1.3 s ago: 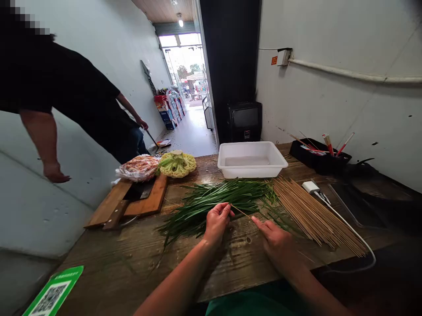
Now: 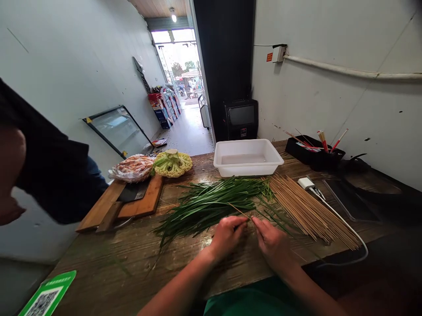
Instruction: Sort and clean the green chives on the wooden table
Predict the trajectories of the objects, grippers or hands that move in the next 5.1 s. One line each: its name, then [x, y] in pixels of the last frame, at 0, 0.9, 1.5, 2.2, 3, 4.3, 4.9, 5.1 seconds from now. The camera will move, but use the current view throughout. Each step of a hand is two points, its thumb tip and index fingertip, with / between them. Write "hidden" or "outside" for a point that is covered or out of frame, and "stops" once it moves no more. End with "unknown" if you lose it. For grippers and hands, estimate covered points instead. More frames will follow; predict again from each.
bamboo skewer: [247, 216] [259, 213] stops
left hand: [246, 223]/[250, 223] [239, 199]/[241, 199] [238, 200]/[242, 199] [239, 200]/[242, 199] [239, 201]/[243, 200] [239, 201]/[242, 200] [240, 202]/[244, 201] [243, 204]/[246, 202]
right hand: [259, 227]/[251, 217] [269, 225]/[265, 217] stops

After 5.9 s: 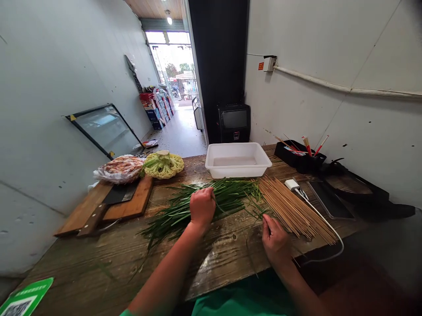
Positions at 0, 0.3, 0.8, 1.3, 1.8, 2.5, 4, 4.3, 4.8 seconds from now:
bamboo skewer: [258, 210] [253, 211] [250, 213] stops
green chive leaf: [248, 237] [245, 242] [245, 246] [245, 245] [245, 247] stops
green chive leaf: [215, 200] [229, 200] [226, 202] [226, 201] [227, 204] [237, 232] stops
left hand: [212, 193]/[215, 192] [235, 200]/[236, 198] [236, 198]/[235, 198] [234, 198]/[234, 197] [234, 201]/[236, 198] [237, 211]/[234, 213] [232, 199]/[235, 197] stops

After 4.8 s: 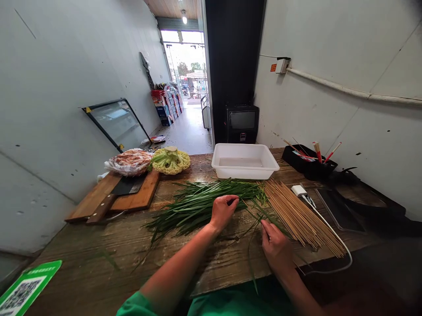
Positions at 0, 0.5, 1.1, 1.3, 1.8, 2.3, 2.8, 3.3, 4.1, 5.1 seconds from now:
green chive leaf: [249, 253] [249, 253] [249, 252] [249, 253] [255, 261] [254, 259] [254, 259] [254, 259] hidden hidden
green chive leaf: [229, 202] [230, 203] [230, 203] [230, 204] [222, 230] hidden hidden hidden hidden hidden
left hand: [237, 200]/[240, 199] [237, 200]/[240, 199] [238, 200]/[240, 199] [239, 201]/[241, 200] [259, 226]/[263, 225] [238, 208]/[239, 207] [236, 207]/[236, 207] [237, 207]/[235, 208] [237, 202]/[238, 200] [241, 201]/[238, 200]

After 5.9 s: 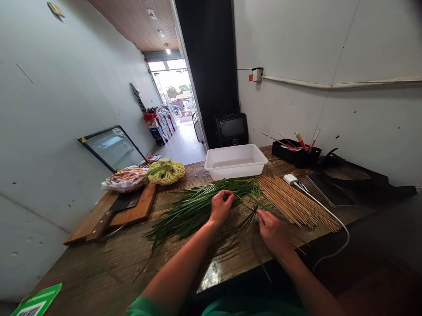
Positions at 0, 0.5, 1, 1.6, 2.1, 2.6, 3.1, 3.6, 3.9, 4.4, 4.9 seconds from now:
green chive leaf: [226, 197] [227, 198] [241, 212] hidden hidden hidden hidden hidden hidden hidden hidden
left hand: [234, 195]/[234, 196] [235, 196]/[235, 195] [250, 210]/[254, 209] [234, 200]/[234, 201] [235, 202]/[235, 204] [232, 196]/[234, 196] [234, 196]/[236, 196] [232, 192]/[235, 193] [232, 193]/[235, 193] [235, 194]/[237, 195] [235, 195]/[238, 194]

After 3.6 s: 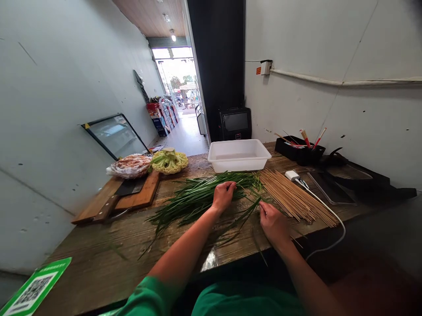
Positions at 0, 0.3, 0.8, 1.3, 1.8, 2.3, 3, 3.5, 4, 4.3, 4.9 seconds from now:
green chive leaf: [228, 187] [228, 188] [229, 189] [229, 189] [236, 196] hidden hidden hidden hidden hidden hidden
left hand: [234, 184]/[237, 185] [235, 185]/[237, 185] [237, 186]/[239, 187] [237, 187]/[240, 186] [246, 196]/[249, 194] [233, 196]/[232, 195] [238, 197]/[238, 196] [233, 196]/[234, 198] [235, 194]/[236, 193] [236, 193]/[237, 190] [237, 190]/[237, 189]

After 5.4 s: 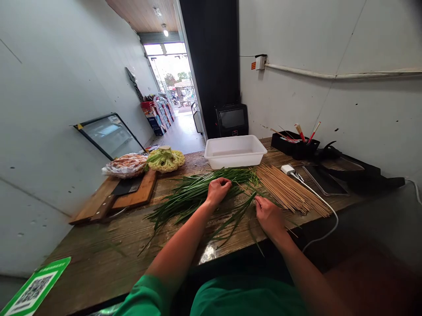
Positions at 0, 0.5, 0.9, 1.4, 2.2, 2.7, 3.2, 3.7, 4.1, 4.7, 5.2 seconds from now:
green chive leaf: [223, 184] [224, 184] [225, 184] [225, 185] [239, 196] hidden hidden hidden hidden hidden hidden
green chive leaf: hidden hidden hidden hidden hidden hidden [224, 184] [225, 184] [226, 184] [238, 193] hidden
left hand: [230, 183]/[231, 184] [232, 182]/[233, 182] [232, 183]/[234, 183] [232, 184]/[235, 182] [247, 197]/[252, 195] [233, 193]/[232, 192] [232, 187]/[233, 189] [232, 183]/[234, 184] [232, 183]/[235, 182] [245, 193]/[248, 192] [234, 194]/[235, 194]

